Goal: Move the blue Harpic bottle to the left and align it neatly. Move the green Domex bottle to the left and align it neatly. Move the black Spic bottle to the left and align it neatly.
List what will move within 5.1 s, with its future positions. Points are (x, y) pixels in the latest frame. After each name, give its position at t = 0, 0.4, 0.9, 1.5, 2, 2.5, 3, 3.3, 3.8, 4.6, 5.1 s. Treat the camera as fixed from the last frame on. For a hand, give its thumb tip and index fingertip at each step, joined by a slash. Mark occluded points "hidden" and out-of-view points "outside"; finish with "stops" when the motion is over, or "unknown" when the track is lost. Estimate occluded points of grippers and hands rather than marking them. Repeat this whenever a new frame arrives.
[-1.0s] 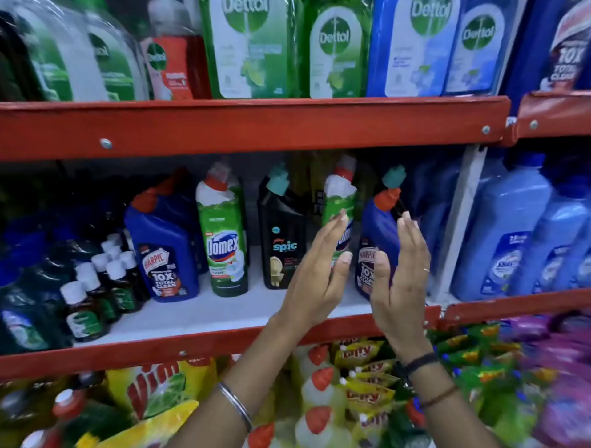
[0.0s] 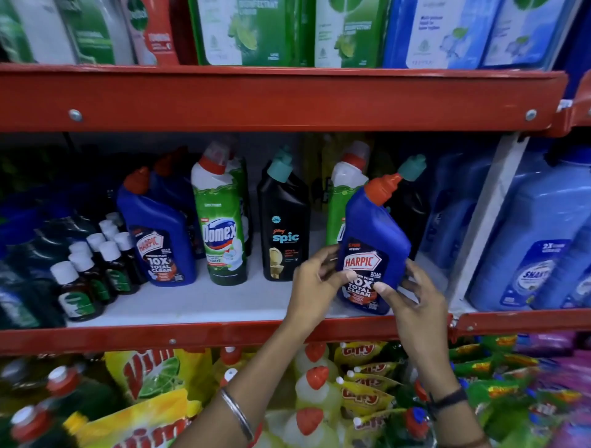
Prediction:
blue Harpic bottle: (372, 249) (239, 247) (141, 254) (138, 255) stops
green Domex bottle: (344, 199) (344, 199) (344, 199) (344, 199) (344, 199) (347, 210) (349, 222) (292, 230) (215, 235) (209, 238) (209, 238)
black Spic bottle: (409, 205) (409, 205) (409, 205) (409, 205) (409, 205) (409, 205) (409, 205) (409, 205) (409, 205) (409, 205) (402, 223)
left hand: (351, 275)/(346, 248) (225, 276)/(208, 246) (127, 282)/(105, 250) (120, 286)/(95, 257) (273, 270)/(279, 252) (335, 255)/(328, 223) (332, 261)/(318, 224) (279, 273)/(261, 235) (204, 279)/(185, 244) (266, 273)/(262, 241) (365, 231)/(362, 218)
right hand: (378, 282)/(394, 254) (252, 283)/(268, 252) (153, 285)/(176, 251) (163, 287)/(177, 262) (331, 257)/(330, 248) (355, 236)/(355, 222) (346, 257)/(355, 238) (297, 265)/(305, 245) (222, 269)/(234, 244) (308, 264)/(310, 249) (386, 256)/(413, 239)

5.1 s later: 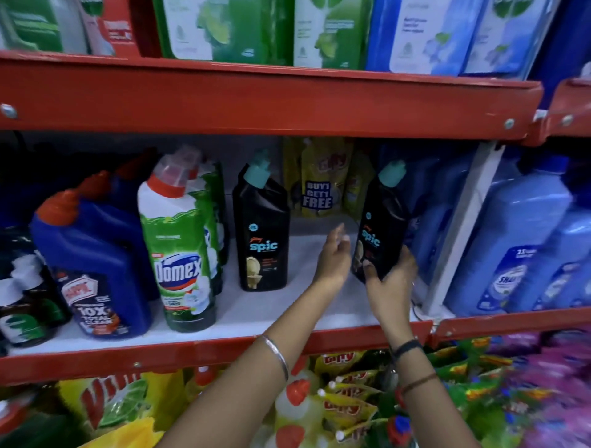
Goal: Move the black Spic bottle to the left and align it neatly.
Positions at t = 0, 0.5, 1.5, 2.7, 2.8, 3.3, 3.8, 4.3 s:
black Spic bottle: (381, 229) (376, 230) (268, 251) (264, 256) stops
left hand: (345, 238)/(341, 224) (360, 244)/(357, 239) (240, 294)/(233, 255) (171, 302)/(158, 271) (161, 297)/(144, 265) (145, 289)/(143, 252) (114, 304)/(123, 269) (19, 293)/(36, 256)
right hand: (366, 263)/(392, 245) (379, 257)/(396, 239) (278, 283)/(288, 254) (261, 321)/(276, 279) (222, 334)/(233, 282) (193, 295)/(195, 262) (165, 320)/(186, 283) (128, 296)/(151, 269)

